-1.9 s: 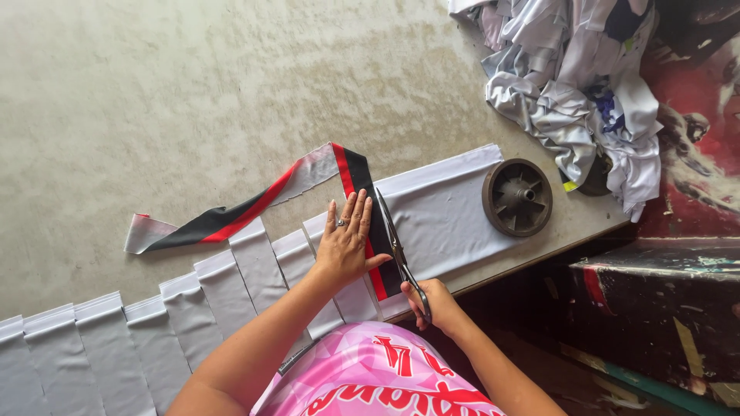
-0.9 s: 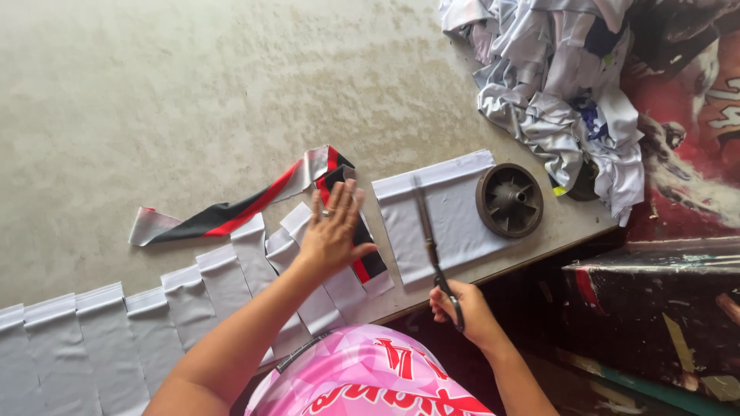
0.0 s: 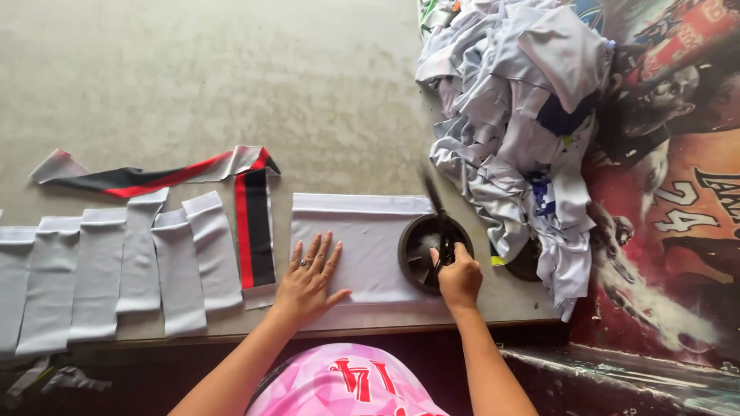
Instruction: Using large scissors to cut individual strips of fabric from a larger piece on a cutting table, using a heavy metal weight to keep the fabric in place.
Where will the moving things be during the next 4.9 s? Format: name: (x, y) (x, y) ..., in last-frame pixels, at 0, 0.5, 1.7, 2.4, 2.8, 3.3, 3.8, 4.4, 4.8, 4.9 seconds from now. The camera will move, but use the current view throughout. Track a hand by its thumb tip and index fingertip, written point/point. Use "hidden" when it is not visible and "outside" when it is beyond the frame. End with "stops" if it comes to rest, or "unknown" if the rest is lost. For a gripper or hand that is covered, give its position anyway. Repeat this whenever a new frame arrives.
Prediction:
large black scissors: (443, 225) (462, 201) (300, 150) (358, 273) (343, 277) (338, 274) (336, 274) (347, 292) (345, 397) (342, 392)
black and red fabric band: (252, 185) (252, 185) (253, 191) (315, 204) (309, 195) (310, 190) (306, 183) stops
round metal wheel weight: (434, 252) (452, 230) stops
left hand: (351, 291)/(340, 245) (354, 297)/(340, 251) (273, 169)/(265, 165) (333, 188)/(322, 182) (309, 190)/(309, 183) (305, 197)/(304, 177) (311, 229)/(312, 193) (306, 306)/(305, 247) (314, 308)/(311, 246) (313, 309)/(313, 245)
right hand: (431, 253)/(450, 251) (450, 228)/(464, 227) (269, 188)/(284, 186) (321, 314)/(338, 311) (314, 318)/(327, 318) (311, 314)/(325, 314) (310, 312)/(327, 313) (319, 329)/(332, 329) outside outside

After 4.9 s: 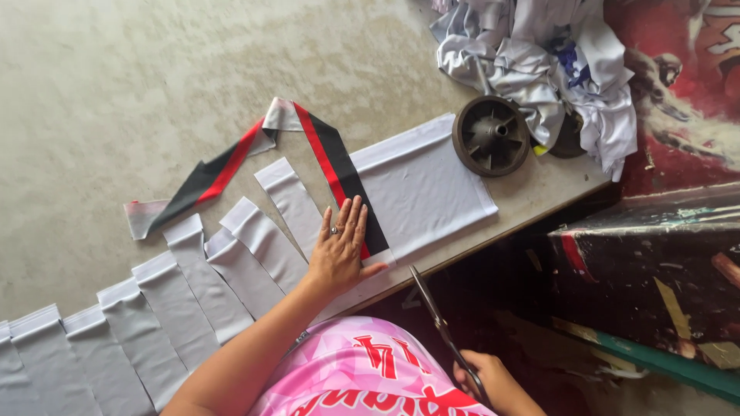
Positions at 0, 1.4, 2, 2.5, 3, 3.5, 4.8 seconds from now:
large black scissors: (442, 326) (403, 277) (397, 262) (398, 261) (394, 253) (388, 239) (382, 218)
left hand: (389, 266)/(365, 207) (390, 266)/(363, 208) (389, 267)/(362, 207) (389, 268)/(361, 207) (390, 269)/(362, 206) (376, 236)/(347, 177) (377, 236)/(351, 176)
right hand: (466, 373)/(463, 383) (409, 318)/(423, 334) (404, 300)/(418, 317) (402, 296)/(420, 318) (393, 284)/(419, 306) (387, 269)/(403, 295) (385, 239)/(399, 270)

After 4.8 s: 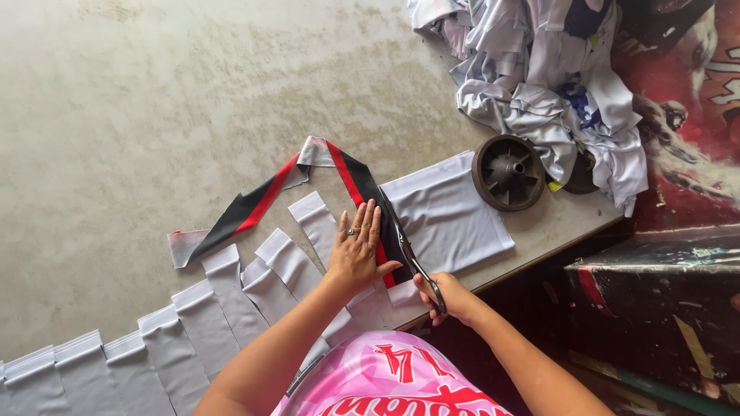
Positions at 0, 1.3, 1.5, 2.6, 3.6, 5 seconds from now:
large black scissors: (407, 251) (450, 306) (446, 306) (443, 326) (436, 296) (404, 253)
left hand: (402, 268)/(378, 210) (333, 219)/(352, 182) (329, 223)/(357, 184) (335, 208)/(363, 185) (392, 249)/(373, 201) (394, 259)/(372, 203)
right hand: (410, 271)/(423, 301) (473, 349)/(476, 364) (460, 345)/(474, 361) (458, 366)/(474, 376) (454, 337)/(459, 348) (405, 282)/(423, 308)

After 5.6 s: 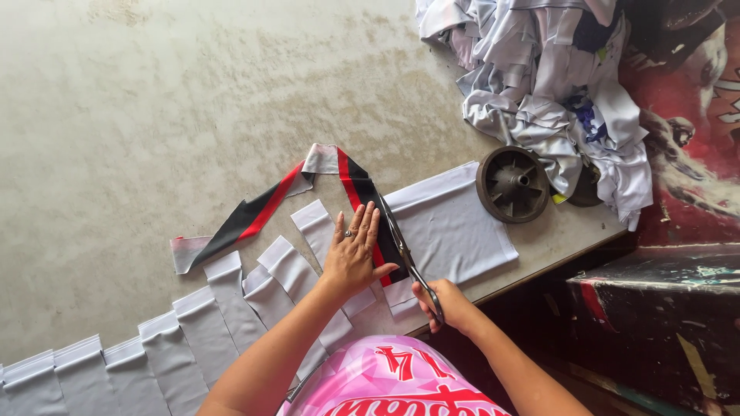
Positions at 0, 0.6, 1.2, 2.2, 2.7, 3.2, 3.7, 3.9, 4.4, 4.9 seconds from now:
large black scissors: (407, 257) (407, 255) (491, 241) (383, 208) (470, 254) (470, 200) (460, 276) (454, 279) stops
black and red fabric band: (356, 180) (356, 180) (356, 180) (362, 185) (408, 192) (433, 190) (396, 181) (394, 185) stops
white fabric strip: (404, 309) (404, 309) (382, 285) (392, 264) stops
left hand: (399, 269)/(377, 211) (397, 268)/(376, 210) (440, 329)/(437, 285) (352, 168)/(348, 164) (408, 185)/(419, 169) (436, 203)/(449, 169) (398, 189)/(402, 156) (390, 187)/(401, 155) (392, 185)/(391, 180) (386, 189)/(386, 172)
right hand: (407, 280)/(424, 310) (408, 276)/(424, 305) (484, 284)/(485, 282) (369, 262)/(372, 252) (445, 297)/(450, 288) (436, 239)/(447, 220) (449, 322)/(453, 310) stops

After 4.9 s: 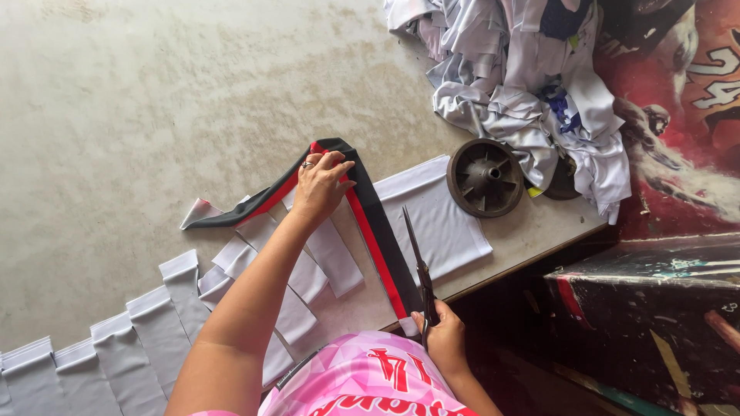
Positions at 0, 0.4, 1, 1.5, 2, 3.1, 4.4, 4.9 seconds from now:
large black scissors: (422, 270) (423, 269) (423, 277) (468, 324) (440, 335) (423, 306) (415, 284) (415, 283)
left hand: (353, 184)/(352, 166) (371, 210)/(369, 186) (403, 292)/(383, 236) (403, 285)/(382, 230) (407, 289)/(385, 231) stops
right hand: (415, 315)/(420, 310) (415, 315)/(422, 307) (416, 321)/(422, 313) (481, 374)/(472, 372) (456, 379)/(472, 392) (433, 347)/(451, 364) (421, 323)/(443, 346) (413, 310)/(441, 334)

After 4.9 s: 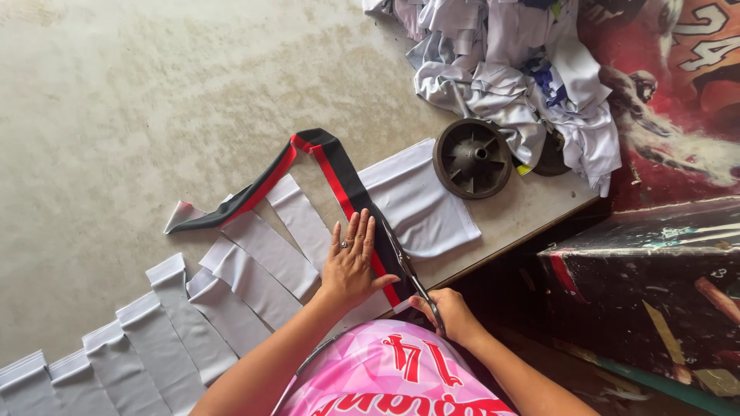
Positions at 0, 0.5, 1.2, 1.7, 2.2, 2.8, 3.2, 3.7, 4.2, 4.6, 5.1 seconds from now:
large black scissors: (408, 270) (397, 249) (391, 237) (393, 235) (391, 228) (435, 231) (423, 215) (438, 237) (428, 234) (427, 236) (441, 246)
black and red fabric band: (332, 159) (332, 159) (332, 159) (332, 159) (332, 159) (332, 159) (341, 187) (370, 153) (369, 158) (370, 159) (370, 166)
left hand: (401, 279)/(372, 220) (390, 252)/(359, 198) (390, 252)/(357, 196) (390, 254)/(359, 196) (390, 255)/(360, 196) (338, 191)/(313, 176) (335, 178)/(319, 172) (356, 159)/(371, 128) (366, 167)/(365, 139) (360, 161)/(361, 134) (367, 170)/(358, 152)
right hand: (408, 298)/(437, 319) (400, 280)/(419, 306) (393, 264)/(411, 291) (393, 263)/(413, 289) (390, 251)/(411, 276) (435, 266)/(430, 255) (422, 254)/(419, 241) (431, 281)/(432, 270) (432, 279)/(437, 274) (430, 280)/(436, 275) (443, 292)/(448, 287)

